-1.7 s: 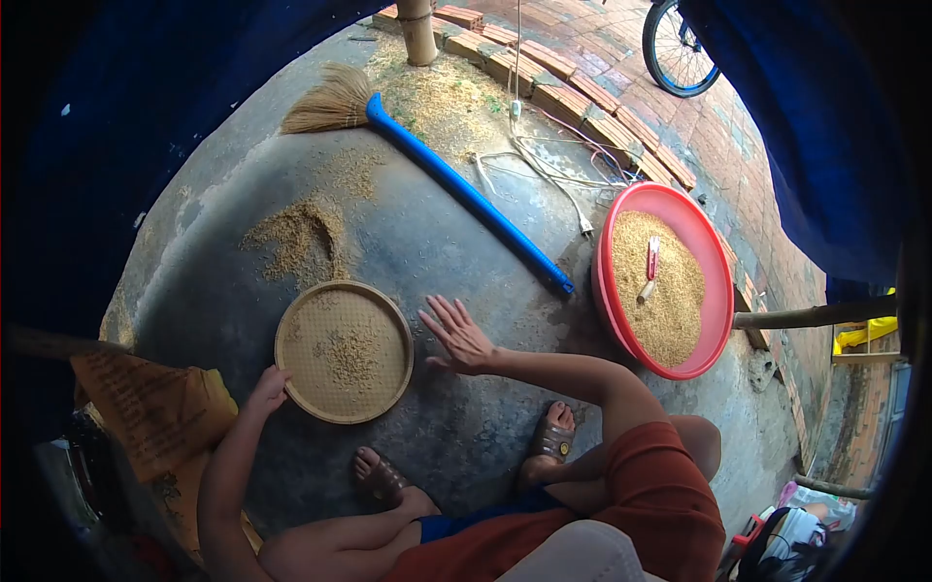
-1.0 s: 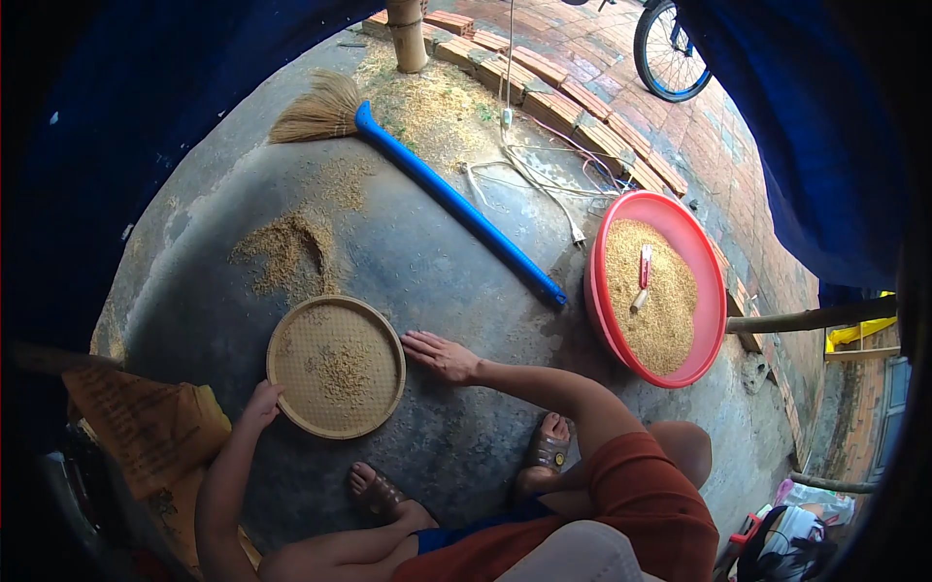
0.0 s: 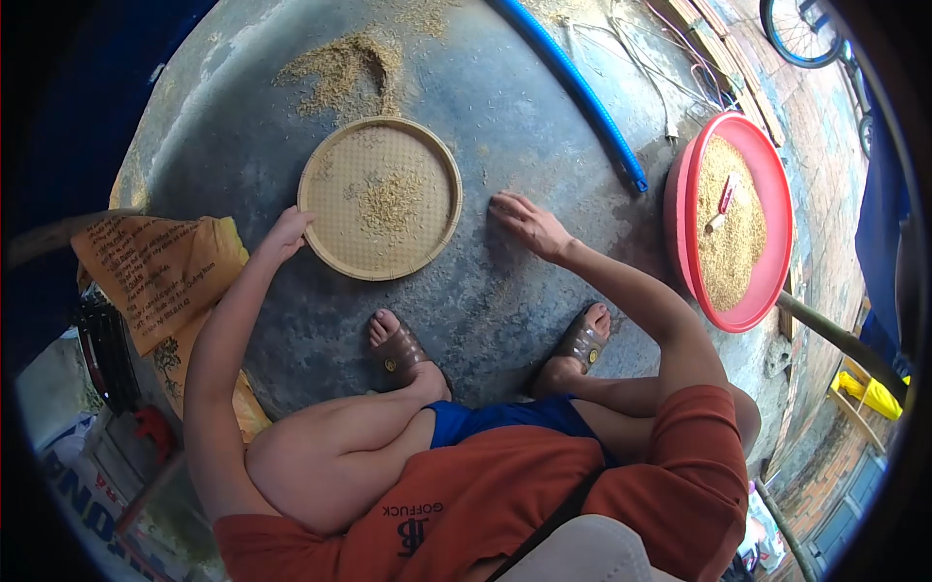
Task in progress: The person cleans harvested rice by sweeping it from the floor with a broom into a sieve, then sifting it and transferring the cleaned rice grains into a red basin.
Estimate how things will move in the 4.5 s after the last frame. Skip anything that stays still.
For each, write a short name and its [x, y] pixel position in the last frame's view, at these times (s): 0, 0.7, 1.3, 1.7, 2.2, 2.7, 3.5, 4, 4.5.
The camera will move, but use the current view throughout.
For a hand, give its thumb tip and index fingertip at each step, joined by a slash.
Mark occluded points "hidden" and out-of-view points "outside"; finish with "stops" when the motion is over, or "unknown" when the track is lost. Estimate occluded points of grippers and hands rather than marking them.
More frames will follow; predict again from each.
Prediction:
round woven bamboo sieve: [380, 198] [360, 195] [365, 215] [408, 171] [422, 99] [408, 108] [373, 74] [400, 120] [420, 27]
left hand: [315, 214]/[322, 205] [292, 211]/[299, 203] [298, 221]/[306, 209] [325, 175]/[333, 165] [322, 105]/[338, 107] [306, 112]/[320, 130] [252, 116]/[279, 118] [294, 130]/[310, 145] [284, 35]/[302, 48]
right hand: [512, 224]/[497, 203] [502, 192]/[511, 156] [494, 227]/[475, 213] [484, 142]/[508, 99] [524, 94]/[533, 90] [501, 101]/[504, 91] [502, 94]/[510, 66] [502, 121]/[504, 102] [542, 75]/[553, 46]

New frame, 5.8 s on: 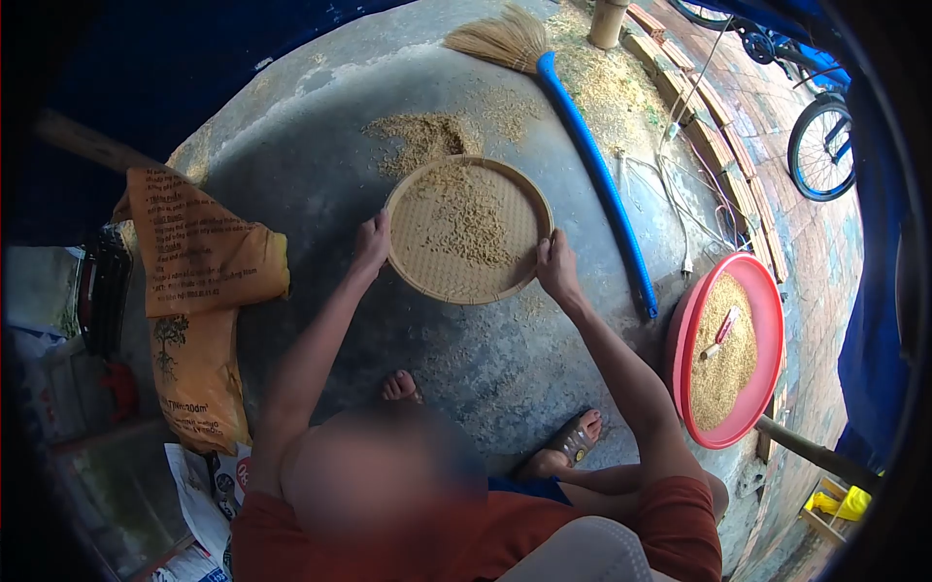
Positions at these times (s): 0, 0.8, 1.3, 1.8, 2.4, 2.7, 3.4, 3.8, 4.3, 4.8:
round woven bamboo sieve: [467, 230] [463, 191] [463, 240] [457, 248] [461, 230] [465, 227] [457, 188] [463, 239] stops
left hand: [383, 208]/[389, 225] [362, 192]/[370, 200] [377, 223]/[378, 234] [373, 228]/[376, 242] [378, 221]/[387, 233] [379, 218]/[384, 228] [351, 202]/[365, 207] [380, 229]/[382, 240] [378, 233]/[379, 246] [379, 237]/[381, 245]
right hand: [547, 239]/[549, 226] [553, 227]/[562, 206] [544, 256]/[548, 243] [534, 260]/[540, 246] [534, 248]/[537, 232] [541, 255]/[547, 240] [543, 240]/[557, 212] [538, 262]/[543, 243] [529, 268]/[536, 248] [532, 267]/[543, 242]

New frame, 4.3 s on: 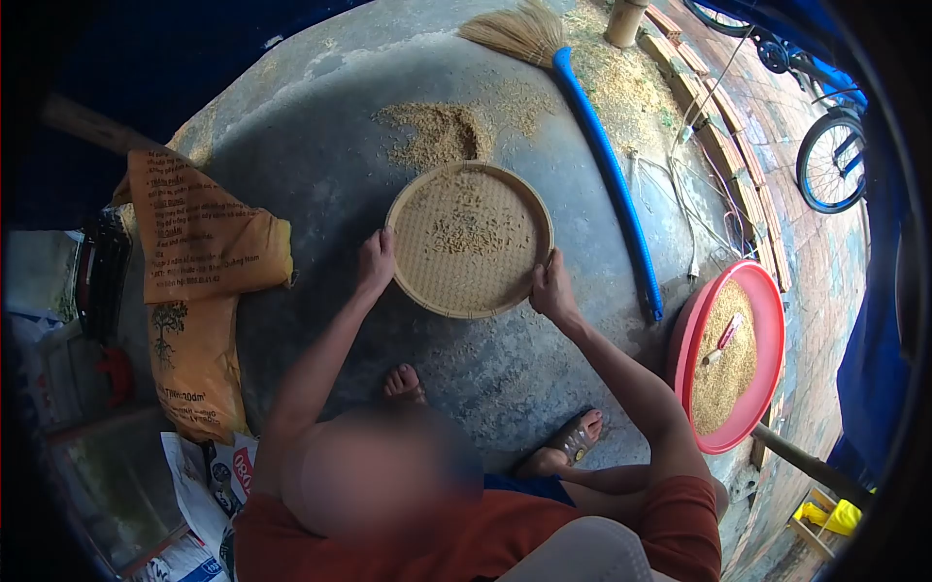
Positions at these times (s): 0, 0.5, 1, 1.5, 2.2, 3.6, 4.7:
round woven bamboo sieve: [469, 239] [471, 239] [472, 229] [469, 198] [468, 216] [470, 239] [475, 223]
left hand: [387, 224]/[387, 237] [388, 228]/[389, 235] [389, 215]/[388, 229] [374, 200]/[379, 203] [378, 204]/[382, 213] [390, 227]/[388, 238] [392, 211]/[390, 221]
right hand: [539, 265]/[548, 245] [543, 265]/[556, 240] [541, 264]/[552, 239] [545, 245]/[557, 223] [541, 253]/[547, 236] [543, 260]/[545, 252] [550, 246]/[553, 239]

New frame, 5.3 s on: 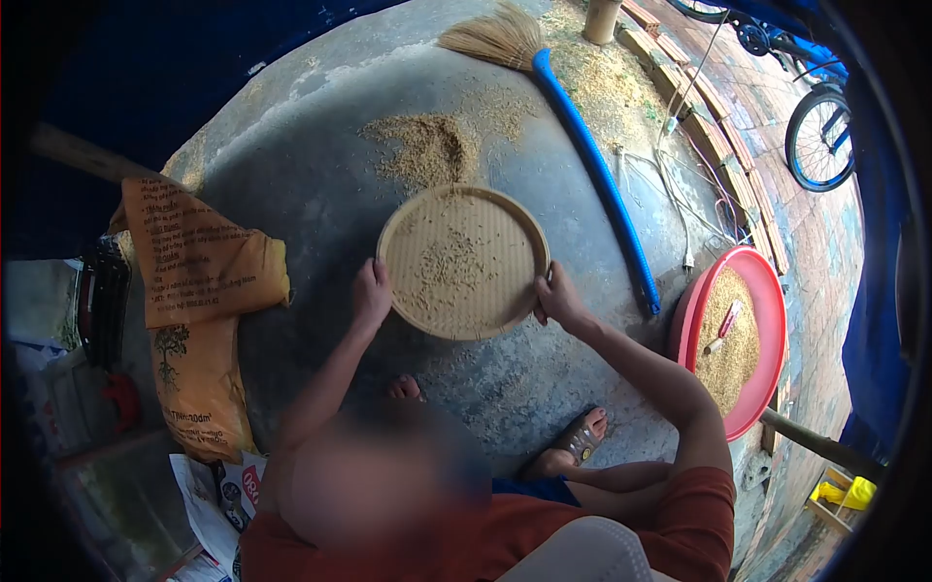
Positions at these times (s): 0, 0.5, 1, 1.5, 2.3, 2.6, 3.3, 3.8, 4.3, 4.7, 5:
round woven bamboo sieve: [463, 262] [477, 243] [544, 246] [754, 269] [741, 256] [799, 335] [385, 151] [360, 216] [350, 238] [349, 252] [341, 243]
straw broom with blue handle: [580, 134] [580, 134] [580, 134] [580, 134] [580, 134] [580, 134] [580, 134] [580, 134] [578, 135] [576, 124] [595, 117]
left hand: [378, 255]/[377, 266] [393, 235]/[389, 247] [463, 196]/[467, 186] [752, 222]/[749, 202] [728, 229]/[720, 213] [770, 342]/[789, 321] [319, 182]/[315, 191] [318, 256]/[320, 259] [310, 286]/[317, 288] [308, 295]/[313, 297] [303, 291]/[309, 291]
right hand: [539, 276]/[539, 273] [550, 272]/[548, 268] [592, 314]/[576, 326] [584, 386]/[580, 391] [603, 391]/[600, 387] [586, 389]/[582, 374] [580, 339]/[575, 327] [576, 275]/[571, 270] [615, 238]/[629, 210] [598, 198]/[608, 191] [660, 264]/[649, 262]

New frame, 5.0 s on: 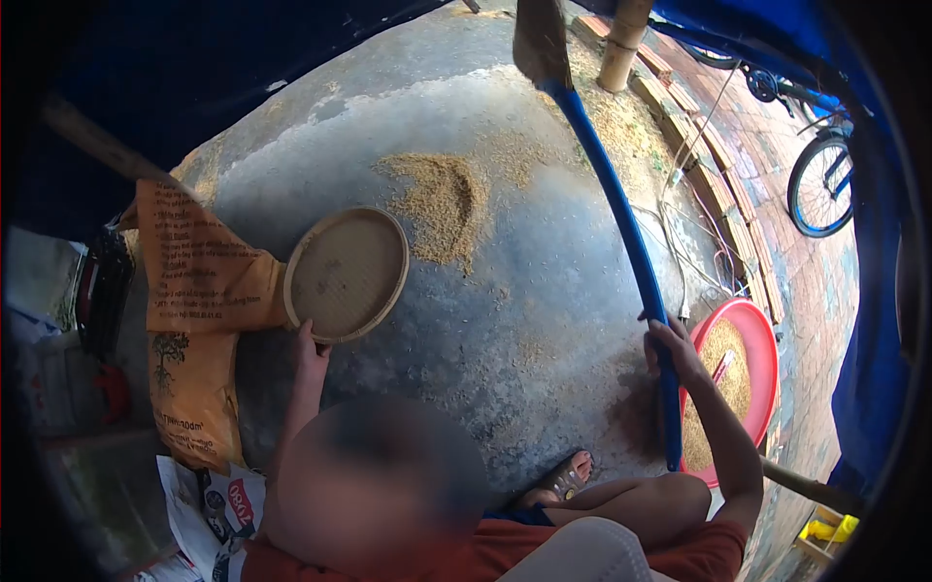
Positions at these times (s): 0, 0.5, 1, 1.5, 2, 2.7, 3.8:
round woven bamboo sieve: [347, 275] [338, 255] [269, 233] [309, 232] [310, 238] [340, 239] [346, 225]
straw broom with blue handle: [603, 172] [603, 197] [493, 368] [582, 271] [530, 271] [614, 237] [685, 245]
left hand: [306, 318]/[312, 318] [307, 309]/[316, 308] [276, 303]/[277, 296] [292, 295]/[294, 285] [298, 299]/[301, 299] [307, 295]/[314, 293] [310, 282]/[318, 283]
right hand: [654, 322]/[643, 319] [648, 317]/[637, 311] [586, 430]/[581, 425] [649, 356]/[649, 346] [608, 356]/[594, 359] [659, 317]/[651, 321] [731, 323]/[734, 330]

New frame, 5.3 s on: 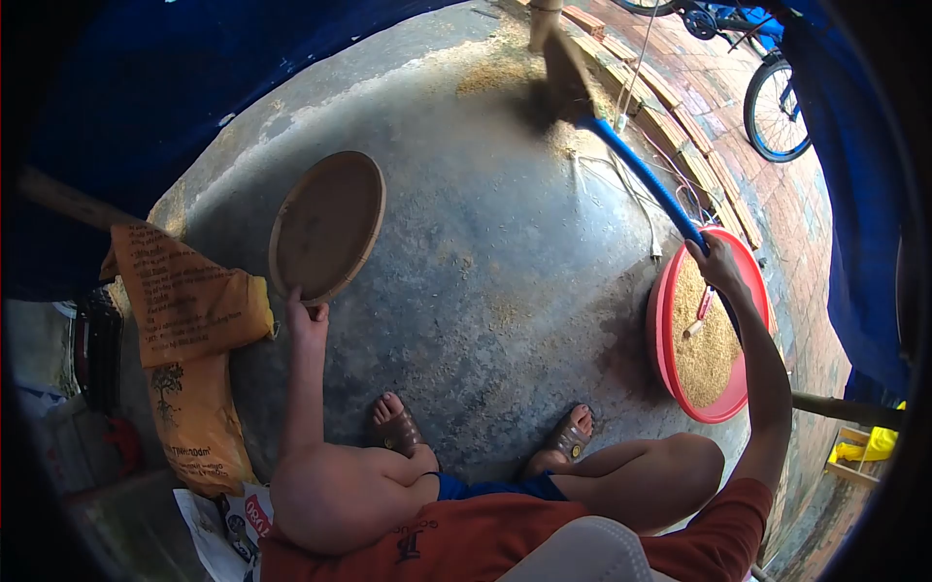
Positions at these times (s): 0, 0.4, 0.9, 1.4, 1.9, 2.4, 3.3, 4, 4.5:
round woven bamboo sieve: [328, 228] [309, 222] [325, 215] [351, 201] [334, 211] [333, 216] [365, 205] [557, 246] [704, 302]
straw broom with blue handle: [638, 167] [499, 185] [556, 133] [551, 169] [574, 170] [691, 185] [599, 214] [538, 153] [538, 153]
left hand: [294, 284]/[302, 281] [287, 284]/[293, 280] [292, 271]/[299, 269] [311, 254]/[319, 252] [299, 262]/[306, 261] [303, 272]/[310, 268] [323, 254]/[334, 258] [470, 264]/[487, 253] [452, 301]/[461, 292]
right hand: [689, 242]/[694, 242] [569, 234]/[574, 247] [593, 172]/[604, 185] [602, 221]/[609, 228] [674, 243]/[674, 246] [739, 244]/[742, 241] [608, 261]/[599, 278] [629, 257]/[612, 265] [708, 321]/[688, 313]

